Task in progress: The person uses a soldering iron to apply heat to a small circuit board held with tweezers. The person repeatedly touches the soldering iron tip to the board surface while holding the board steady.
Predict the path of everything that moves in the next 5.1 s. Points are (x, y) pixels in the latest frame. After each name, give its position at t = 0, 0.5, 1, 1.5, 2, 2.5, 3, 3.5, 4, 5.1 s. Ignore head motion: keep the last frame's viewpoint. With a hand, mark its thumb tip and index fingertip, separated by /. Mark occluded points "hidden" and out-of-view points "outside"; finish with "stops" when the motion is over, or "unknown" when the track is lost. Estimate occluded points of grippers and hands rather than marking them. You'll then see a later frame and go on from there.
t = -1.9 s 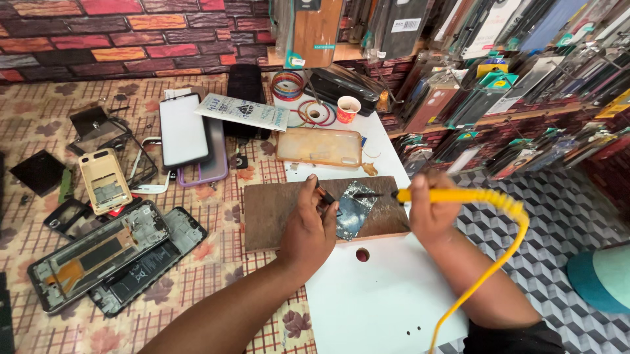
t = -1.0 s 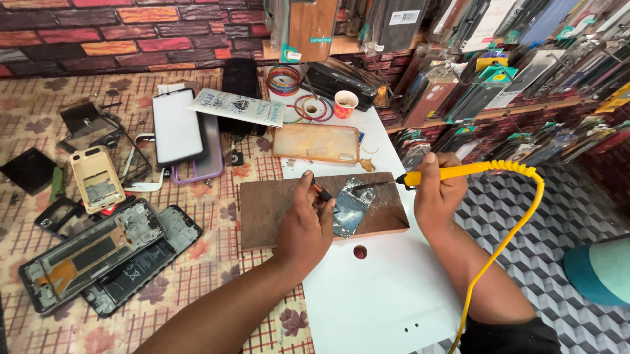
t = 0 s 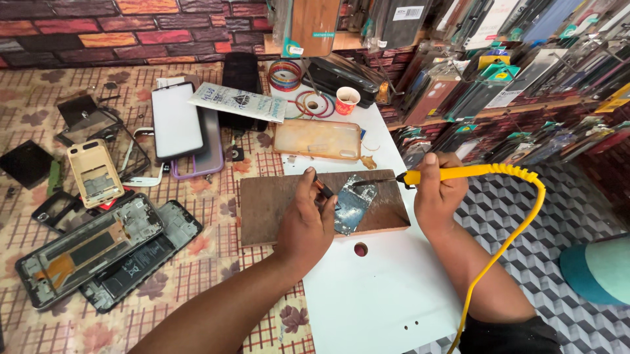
yellow soldering iron: (433, 175) (430, 192) (435, 178) (438, 170) (435, 178) (432, 179) (412, 217) (437, 169) (435, 168) (431, 170)
right hand: (431, 158)/(426, 170) (416, 174)/(417, 185) (431, 161)/(426, 170) (438, 154)/(430, 164) (426, 163)/(423, 172) (422, 166)/(419, 174) (392, 198)/(399, 203) (436, 154)/(428, 167) (433, 152)/(426, 165) (424, 154)/(420, 166)

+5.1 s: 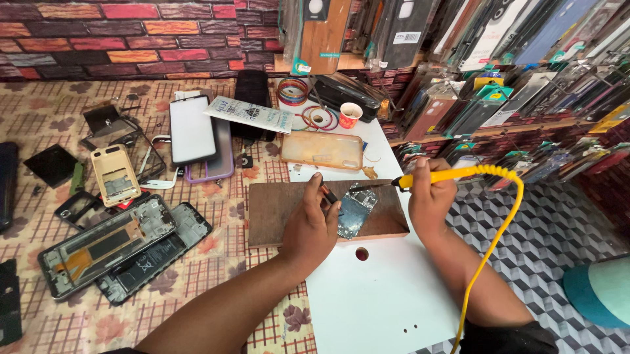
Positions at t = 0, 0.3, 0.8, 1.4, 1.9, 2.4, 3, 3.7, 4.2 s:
yellow soldering iron: (429, 177) (435, 168) (437, 167) (434, 167) (430, 176) (443, 164) (438, 166) stops
right hand: (422, 162)/(418, 174) (431, 150)/(425, 163) (435, 152)/(429, 166) (432, 152)/(425, 165) (425, 161)/(419, 172) (444, 148)/(439, 160) (437, 150)/(433, 163) (440, 152)/(435, 168) (436, 149)/(431, 163)

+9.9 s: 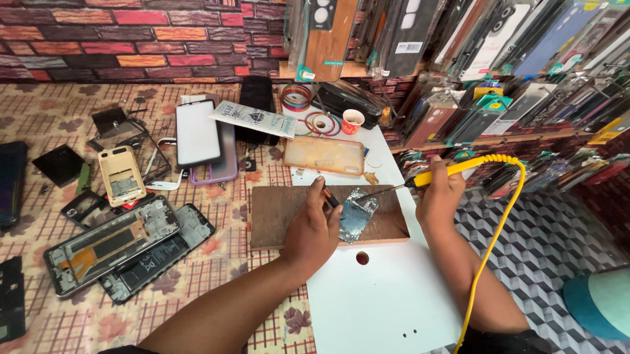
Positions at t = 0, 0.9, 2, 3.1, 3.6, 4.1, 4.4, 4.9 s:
yellow soldering iron: (439, 174) (434, 174) (434, 178) (430, 197) (437, 176) (431, 175) (431, 179) (438, 175)
right hand: (438, 160)/(435, 174) (431, 160)/(430, 175) (433, 162)/(429, 176) (421, 182)/(419, 192) (435, 161)/(432, 176) (429, 160)/(427, 174) (429, 163)/(425, 179) (436, 159)/(432, 172)

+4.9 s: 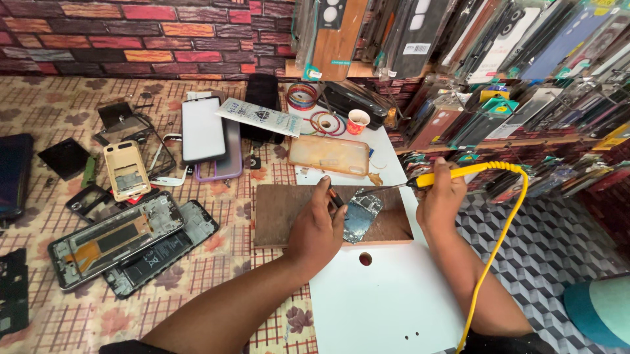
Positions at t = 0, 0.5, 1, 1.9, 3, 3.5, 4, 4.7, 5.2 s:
yellow soldering iron: (443, 176) (434, 177) (431, 200) (434, 183) (434, 191) (448, 182) (437, 185) (434, 199) (441, 181)
right hand: (442, 161)/(437, 174) (434, 161)/(431, 177) (422, 185)/(419, 194) (433, 168)/(426, 182) (430, 177)/(424, 186) (449, 167)/(440, 178) (435, 170)/(428, 182) (427, 184)/(425, 192) (441, 166)/(432, 178)

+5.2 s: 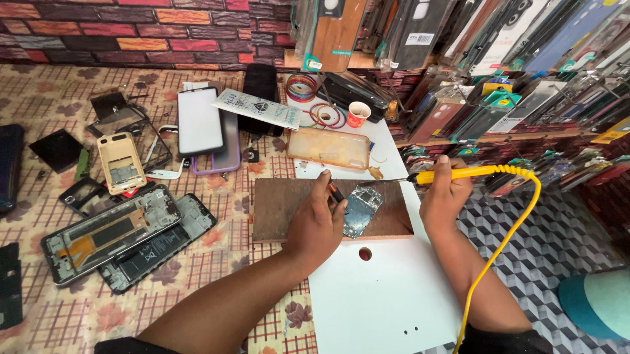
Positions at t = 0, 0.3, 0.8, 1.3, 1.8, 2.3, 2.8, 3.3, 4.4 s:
yellow soldering iron: (444, 175) (443, 176) (436, 194) (439, 183) (438, 188) (441, 184) (439, 190) (445, 187) (439, 177)
right hand: (445, 159)/(435, 172) (443, 159)/(434, 171) (429, 179)/(427, 187) (437, 168)/(432, 177) (433, 174)/(430, 182) (439, 170)/(434, 179) (432, 175)/(430, 182) (444, 173)/(436, 181) (439, 161)/(432, 175)

